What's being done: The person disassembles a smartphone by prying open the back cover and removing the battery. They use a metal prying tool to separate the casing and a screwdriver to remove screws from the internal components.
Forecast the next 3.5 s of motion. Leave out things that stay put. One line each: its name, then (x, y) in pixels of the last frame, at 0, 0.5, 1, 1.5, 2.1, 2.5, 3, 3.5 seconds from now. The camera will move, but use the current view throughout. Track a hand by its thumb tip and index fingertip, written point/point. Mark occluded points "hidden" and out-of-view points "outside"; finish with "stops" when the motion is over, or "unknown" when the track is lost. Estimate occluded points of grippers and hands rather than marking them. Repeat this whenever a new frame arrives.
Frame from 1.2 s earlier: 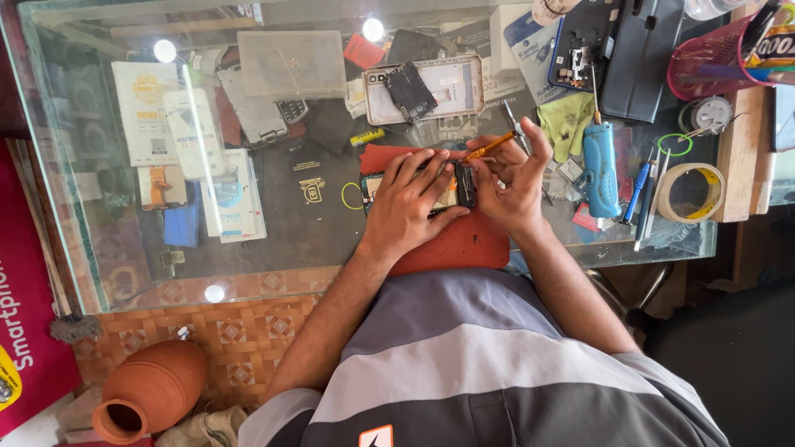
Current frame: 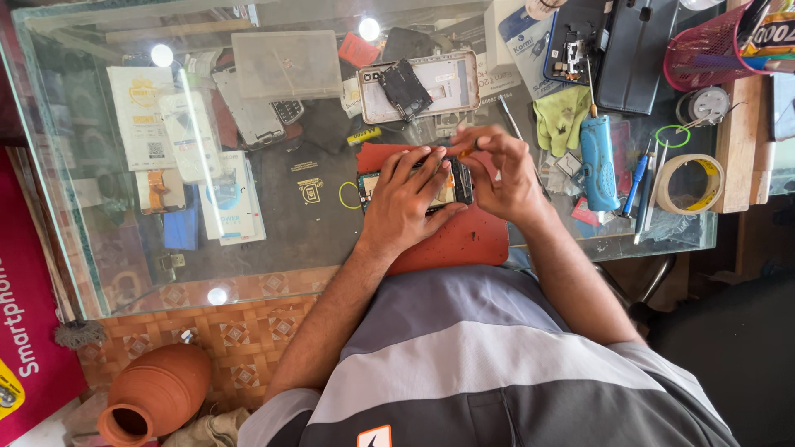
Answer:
orange precision screwdriver: (468, 149) (470, 161) (460, 185) (537, 151) (518, 154) (499, 148) (490, 152) (482, 155)
left hand: (463, 207)/(443, 163) (457, 199)/(443, 164) (451, 171)/(451, 154) (443, 158)/(441, 153) (434, 115)/(432, 111) (446, 176)/(443, 158) (436, 176)/(441, 159) (435, 178)/(437, 158)
right hand: (465, 158)/(482, 140) (470, 169)/(479, 142) (478, 170)/(472, 160) (517, 162)/(537, 142) (502, 164)/(551, 138) (490, 160)/(525, 144) (481, 160)/(509, 147) (471, 155)/(488, 146)

